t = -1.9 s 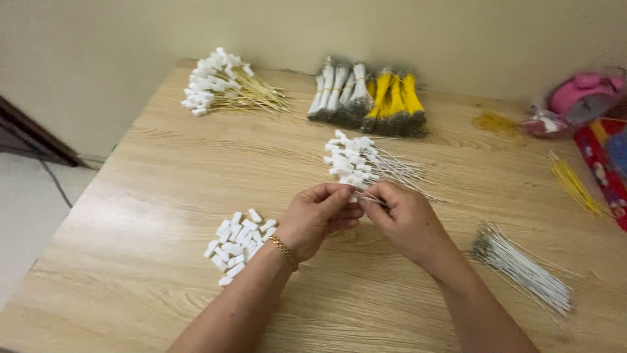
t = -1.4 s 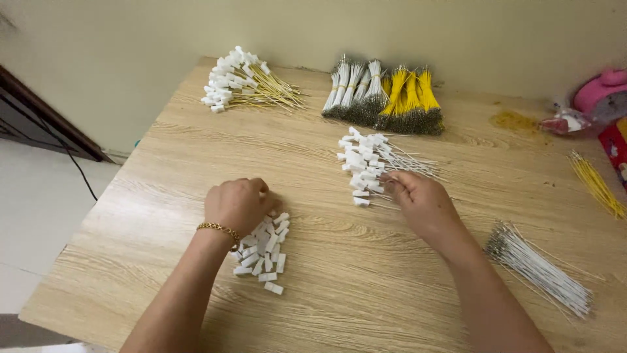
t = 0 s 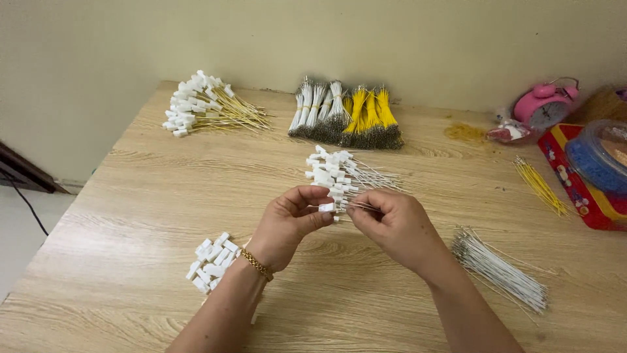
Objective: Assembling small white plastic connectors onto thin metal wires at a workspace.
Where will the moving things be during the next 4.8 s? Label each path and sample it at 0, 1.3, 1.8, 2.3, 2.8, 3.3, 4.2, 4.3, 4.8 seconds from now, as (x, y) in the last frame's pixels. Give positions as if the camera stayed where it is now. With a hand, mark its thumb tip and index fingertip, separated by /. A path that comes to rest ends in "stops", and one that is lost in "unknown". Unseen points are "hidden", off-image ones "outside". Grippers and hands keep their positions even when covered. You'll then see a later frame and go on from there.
small bunch of thin white wires: (362, 206) (354, 213) (349, 218) (352, 200) (345, 200) (355, 202) (356, 207) (356, 205) (350, 208)
left hand: (333, 216)/(326, 191) (334, 221)/(327, 194) (331, 221)/(325, 196) (261, 240)/(251, 230) (260, 243)/(255, 239) (307, 182)/(309, 187) (317, 189)/(320, 204) (314, 187)/(317, 202) (323, 192)/(320, 206)
right hand: (352, 216)/(351, 216) (347, 219)/(346, 220) (340, 223)/(339, 225) (359, 208)/(349, 207) (345, 206)/(337, 207) (345, 208)/(341, 202) (345, 208)/(344, 211) (346, 209)/(344, 209) (336, 215)/(339, 213)

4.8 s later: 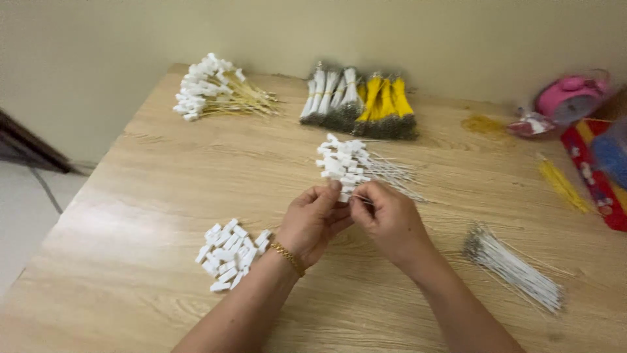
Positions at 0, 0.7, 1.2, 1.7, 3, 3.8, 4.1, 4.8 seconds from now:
small bunch of thin white wires: (363, 200) (363, 184) (362, 190) (361, 192) (359, 194) hidden hidden hidden
small bunch of thin white wires: hidden hidden hidden hidden hidden hidden (491, 241) (529, 212)
left hand: (336, 182)/(332, 196) (273, 237)/(258, 229) (314, 186)/(314, 172) (322, 176)/(332, 176) (341, 185)/(334, 178) (282, 232)/(281, 227) (308, 220)/(314, 211) (356, 228)/(367, 215)
right hand: (349, 206)/(352, 204) (357, 190)/(356, 182) (352, 193)/(349, 191) (360, 198)/(357, 193) (358, 195)/(354, 195) (494, 235)/(501, 227) (494, 247)/(506, 239) (532, 221)/(532, 221)

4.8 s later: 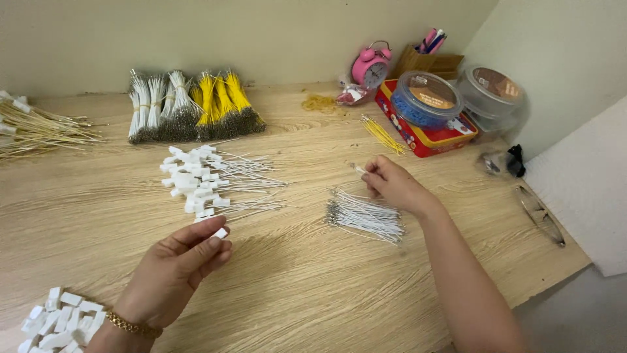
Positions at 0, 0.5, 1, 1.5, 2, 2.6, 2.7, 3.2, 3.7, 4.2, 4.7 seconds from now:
small white plastic connector: (220, 233) (201, 218) (179, 176) (185, 216) (189, 219) (183, 218) (184, 219) (185, 218) (188, 221) (189, 234) (189, 234)
small bunch of thin white wires: (362, 171) (358, 159) (191, 232) (215, 199) (217, 201) (216, 202) (217, 202) (213, 203) (212, 211) (215, 186) (219, 184)
left hand: (212, 242)/(223, 225) (190, 227)/(199, 213) (177, 181)/(174, 169) (176, 223)/(181, 207) (176, 226)/(183, 213) (169, 223)/(177, 211) (170, 224)/(178, 213) (170, 223)/(178, 212) (176, 229)/(179, 217) (56, 289)/(60, 287) (105, 230)/(111, 209)
right hand: (366, 177)/(367, 178) (365, 166)/(358, 167) (202, 238)/(203, 243) (205, 218)/(207, 217) (205, 214)/(210, 216) (205, 214)/(213, 219) (204, 215)/(212, 220) (207, 219)/(209, 222) (205, 223)/(210, 228) (217, 190)/(213, 188) (213, 199)/(212, 192)

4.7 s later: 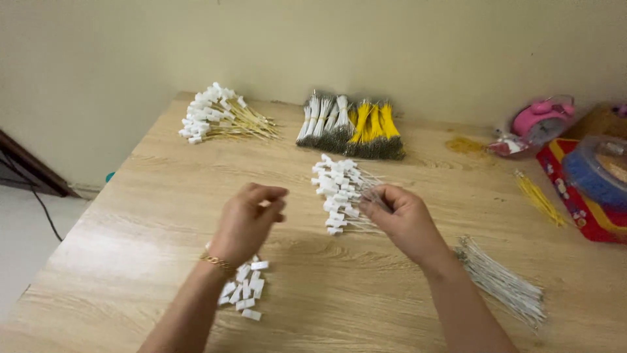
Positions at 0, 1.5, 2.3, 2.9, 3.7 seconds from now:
small bunch of thin white wires: (372, 198) (367, 211) (364, 214) (359, 212) (359, 213)
left hand: (281, 206)/(287, 192) (326, 210)/(331, 205) (328, 210)/(332, 206) (330, 209)/(333, 205) (334, 213)/(335, 209)
right hand: (364, 209)/(364, 203) (359, 221)/(357, 216) (359, 221)/(356, 218) (351, 222)/(352, 219) (353, 223)/(349, 222)

